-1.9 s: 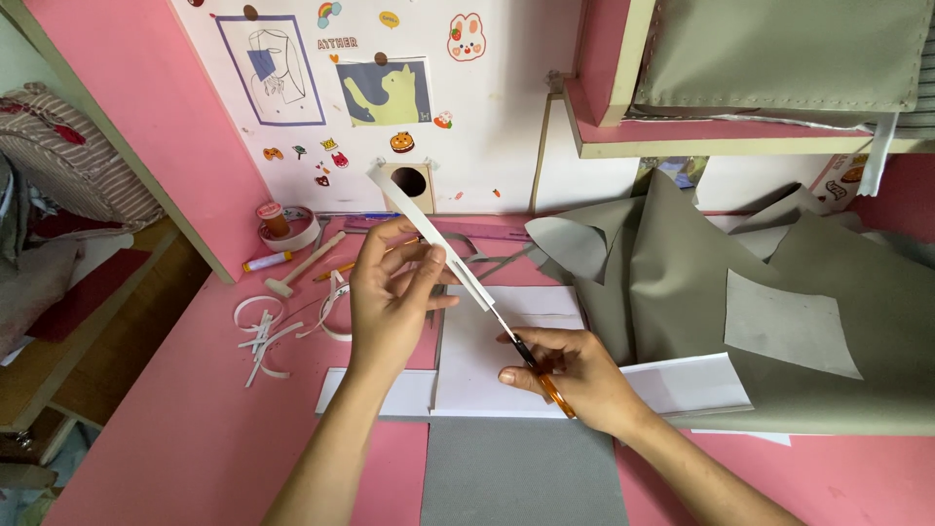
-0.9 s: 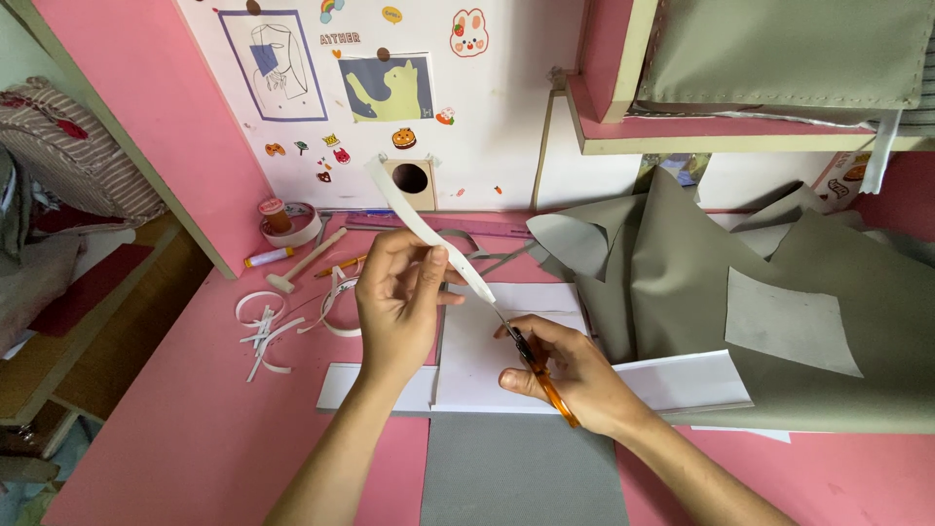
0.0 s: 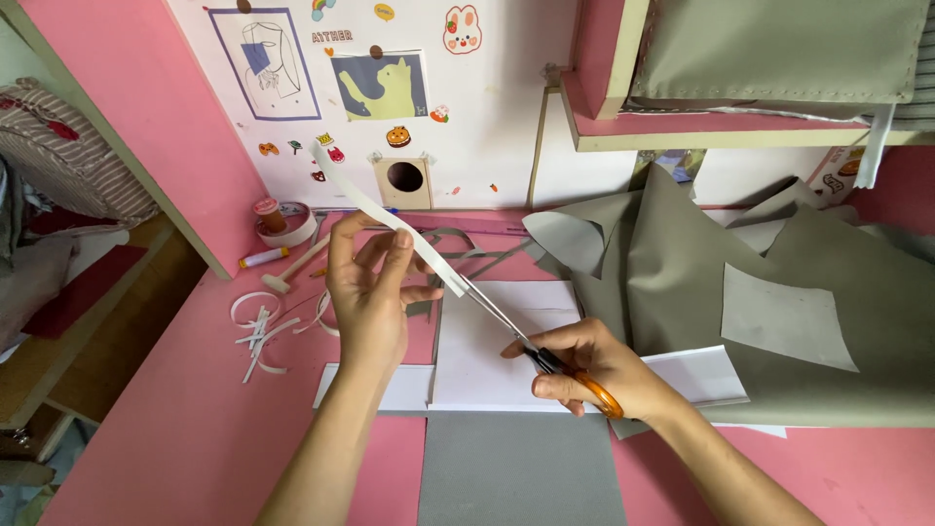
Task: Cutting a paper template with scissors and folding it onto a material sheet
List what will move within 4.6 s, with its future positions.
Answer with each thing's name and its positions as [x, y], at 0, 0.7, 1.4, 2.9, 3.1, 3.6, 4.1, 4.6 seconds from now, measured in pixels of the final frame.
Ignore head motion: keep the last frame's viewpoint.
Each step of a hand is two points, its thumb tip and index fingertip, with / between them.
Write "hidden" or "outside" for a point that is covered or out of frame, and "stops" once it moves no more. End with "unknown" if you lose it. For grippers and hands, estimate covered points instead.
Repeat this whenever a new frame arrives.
orange-handled scissors: [533, 351] [536, 346] [546, 329] [536, 339] [542, 340] [538, 342] [533, 343] [529, 342]
white paper tape strip: [394, 224] [399, 221] [386, 206] [417, 213] [416, 211] [413, 208] [422, 213] [422, 212]
left hand: [400, 234]/[381, 217] [415, 239]/[389, 214] [448, 261]/[376, 203] [454, 274]/[402, 205] [455, 274]/[401, 205] [454, 273]/[401, 205] [459, 279]/[410, 209] [462, 279]/[409, 209]
right hand: [532, 389]/[509, 356] [529, 380]/[508, 348] [537, 363]/[517, 332] [528, 371]/[509, 344] [534, 371]/[514, 343] [527, 377]/[511, 344] [521, 376]/[507, 342] [516, 374]/[504, 338]

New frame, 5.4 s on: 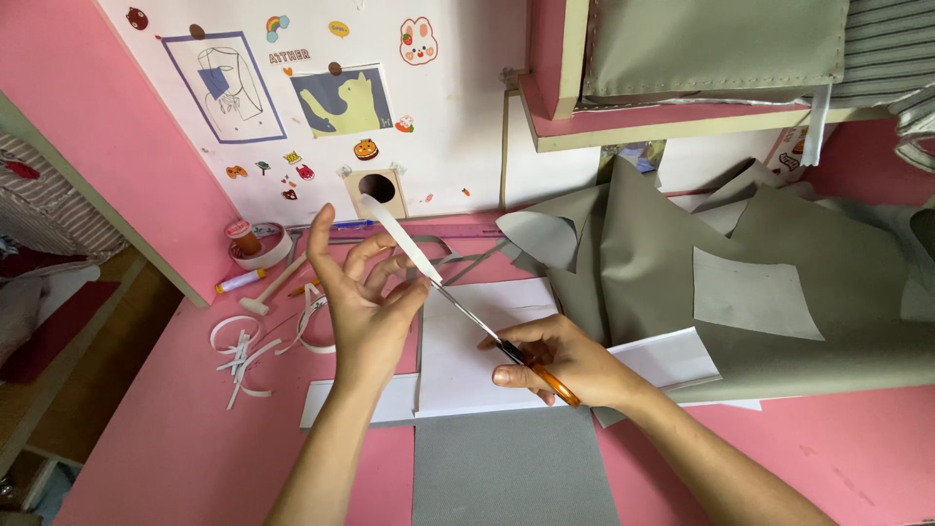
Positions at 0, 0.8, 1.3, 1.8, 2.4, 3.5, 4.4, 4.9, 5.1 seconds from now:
white paper tape strip: [402, 237] [437, 241] [452, 249] [444, 250] [424, 249] [449, 267] [417, 258] [395, 252] [395, 252]
left hand: [425, 287]/[325, 213] [464, 308]/[362, 217] [474, 317]/[387, 221] [470, 317]/[379, 222] [436, 280]/[333, 219] [401, 256]/[408, 258] [414, 265]/[416, 268] [386, 256]/[387, 258] [385, 255]/[386, 258]
right hand: [492, 378]/[478, 346] [492, 367]/[479, 331] [487, 366]/[481, 322] [484, 365]/[483, 322] [482, 375]/[480, 332] [486, 363]/[486, 328] [487, 369]/[477, 335] [495, 379]/[484, 377] [497, 375]/[493, 379]

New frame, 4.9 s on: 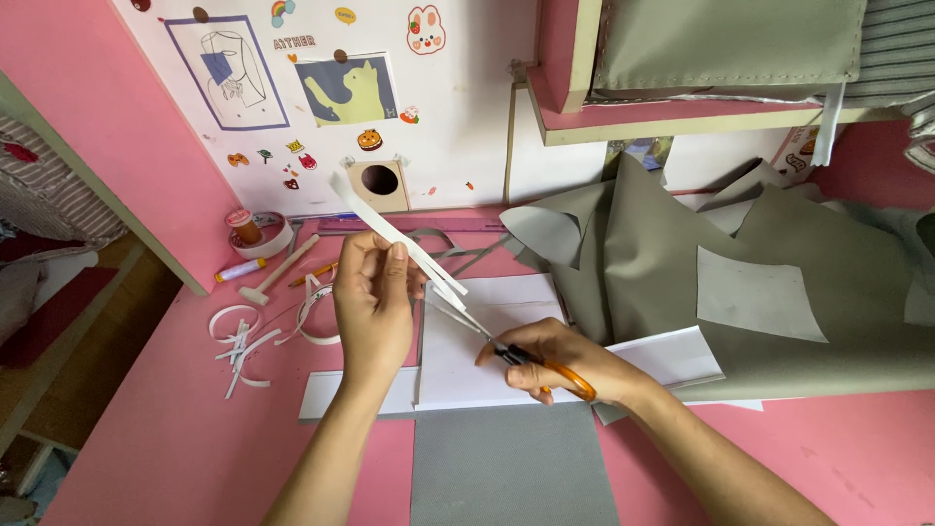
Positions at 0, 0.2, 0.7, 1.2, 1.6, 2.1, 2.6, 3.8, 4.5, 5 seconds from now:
orange-handled scissors: [505, 349] [509, 344] [518, 335] [522, 336] [518, 336] stops
white paper tape strip: [405, 244] [404, 244] [456, 262] [478, 277] [475, 274] [469, 273] [466, 270] [454, 276] [458, 279] [469, 280]
left hand: [396, 247]/[396, 249] [394, 246]/[395, 249] [455, 270]/[454, 274] [475, 282]/[475, 285] [476, 278]/[478, 283] [471, 278]/[477, 285] [471, 280]/[474, 287] [426, 257]/[426, 257] [437, 263]/[441, 264] [453, 271]/[455, 271]
right hand: [503, 374]/[491, 372] [505, 370]/[501, 374] [499, 359]/[486, 335] [491, 358]/[486, 320] [490, 356]/[486, 318] [483, 357]/[478, 317] [488, 359]/[486, 323] [487, 365]/[484, 337] [490, 366]/[483, 358] [496, 364]/[481, 351]

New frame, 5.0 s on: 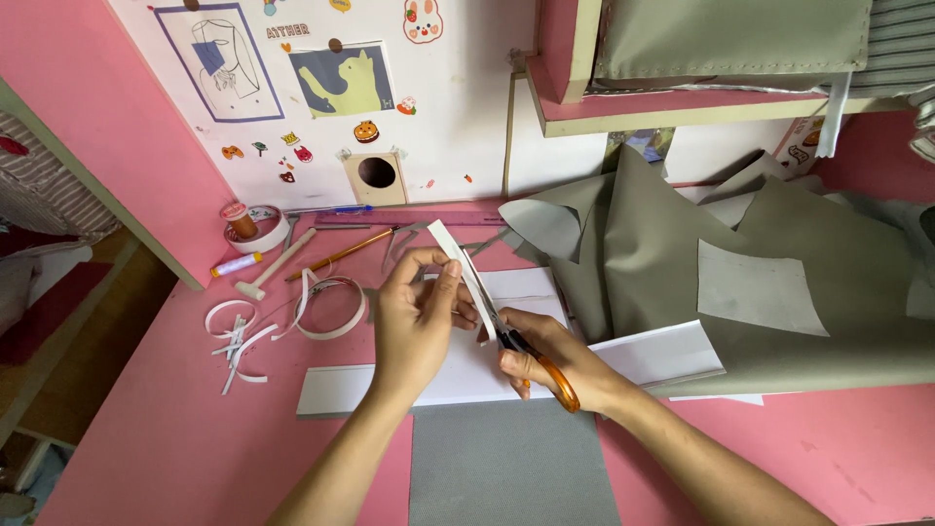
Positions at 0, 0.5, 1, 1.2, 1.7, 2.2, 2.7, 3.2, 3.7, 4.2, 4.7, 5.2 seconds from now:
white paper tape strip: [466, 275] [473, 280] [479, 283] [480, 286] [487, 292] [484, 291] [479, 291] [478, 294] [477, 296] [474, 295] stops
left hand: [450, 265]/[452, 266] [462, 271]/[464, 274] [466, 273]/[471, 277] [469, 275]/[474, 277] [478, 281]/[481, 286] [473, 279]/[477, 281] [468, 276]/[471, 281] [452, 267]/[454, 266] [451, 269]/[454, 270] [448, 268]/[450, 269] [446, 265]/[449, 268] [427, 254]/[438, 261]
right hand: [493, 360]/[479, 346] [488, 358]/[483, 341] stops

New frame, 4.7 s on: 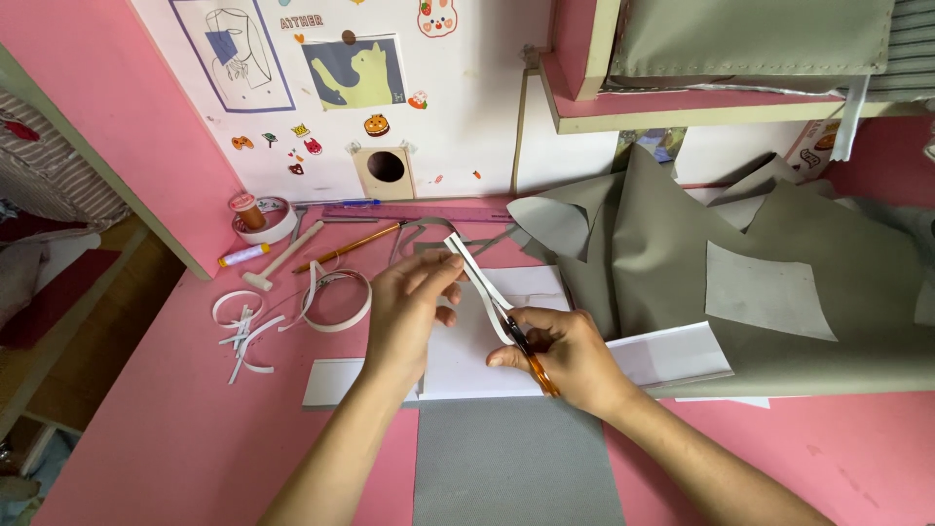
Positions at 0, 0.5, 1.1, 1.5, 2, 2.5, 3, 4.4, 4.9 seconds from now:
orange-handled scissors: [516, 330] [515, 329] [515, 337] [517, 334] [517, 335] [521, 333] [526, 329] [553, 297] [598, 270]
white paper tape strip: [482, 291] [481, 287] [481, 294] [484, 293] [479, 295] [486, 318] [499, 322] [507, 341] [521, 316]
left hand: [459, 260]/[461, 263] [440, 248]/[450, 255] [445, 255]/[446, 245] [447, 257]/[453, 247] [441, 252]/[445, 246] [469, 267]/[468, 256] [486, 277]/[464, 248] [474, 267]/[459, 252] [472, 269]/[456, 230]
right hand: [495, 356]/[501, 329] [491, 359]/[499, 335] [487, 369]/[502, 334] [488, 368]/[508, 326] [488, 369]/[503, 337] [498, 356]/[496, 338] [498, 355]/[500, 335] [533, 314]/[530, 299] [577, 280]/[566, 272]

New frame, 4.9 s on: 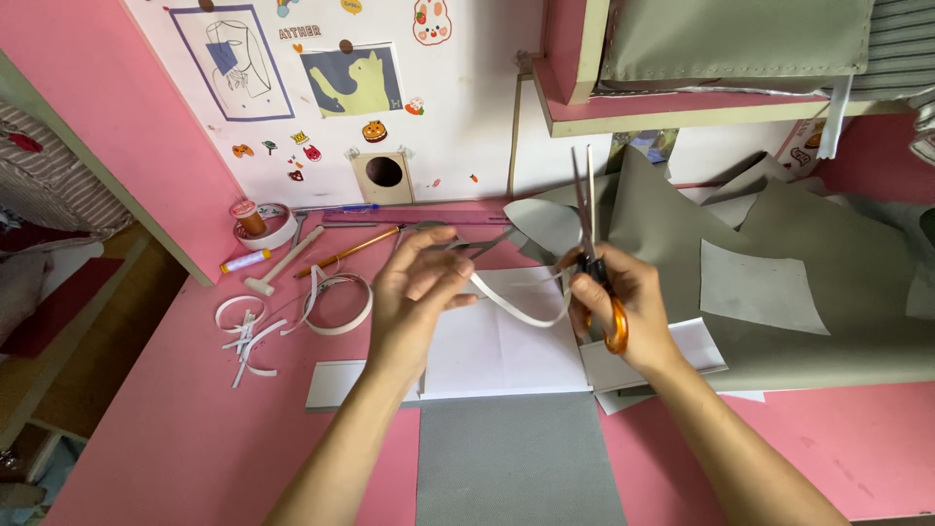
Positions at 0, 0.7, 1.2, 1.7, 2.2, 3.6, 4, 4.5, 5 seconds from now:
orange-handled scissors: [593, 267] [547, 295] [513, 313] [513, 311] [546, 298] [646, 250] stops
white paper tape strip: [519, 314] [533, 253] [511, 278] [511, 280] [484, 244] [498, 280] [499, 279] [491, 363] [572, 438]
narrow white paper tape strip: hidden [433, 383] [444, 388] [438, 389] [474, 350] [373, 191] [299, 282] outside [379, 344]
left hand: [470, 268]/[454, 231] [467, 297]/[469, 264] [485, 294]/[486, 272] [481, 291]/[488, 285] [423, 255]/[426, 225] [446, 260]/[409, 222] [435, 280]/[401, 264] [404, 435]/[404, 459] [454, 442]/[402, 346]
right hand: [573, 277]/[562, 270] [529, 310]/[548, 274] [529, 324]/[521, 286] [539, 320]/[515, 282] [561, 323]/[527, 268] [556, 328]/[539, 303] [574, 311]/[562, 246] [597, 382]/[596, 344] [624, 444]/[623, 392]

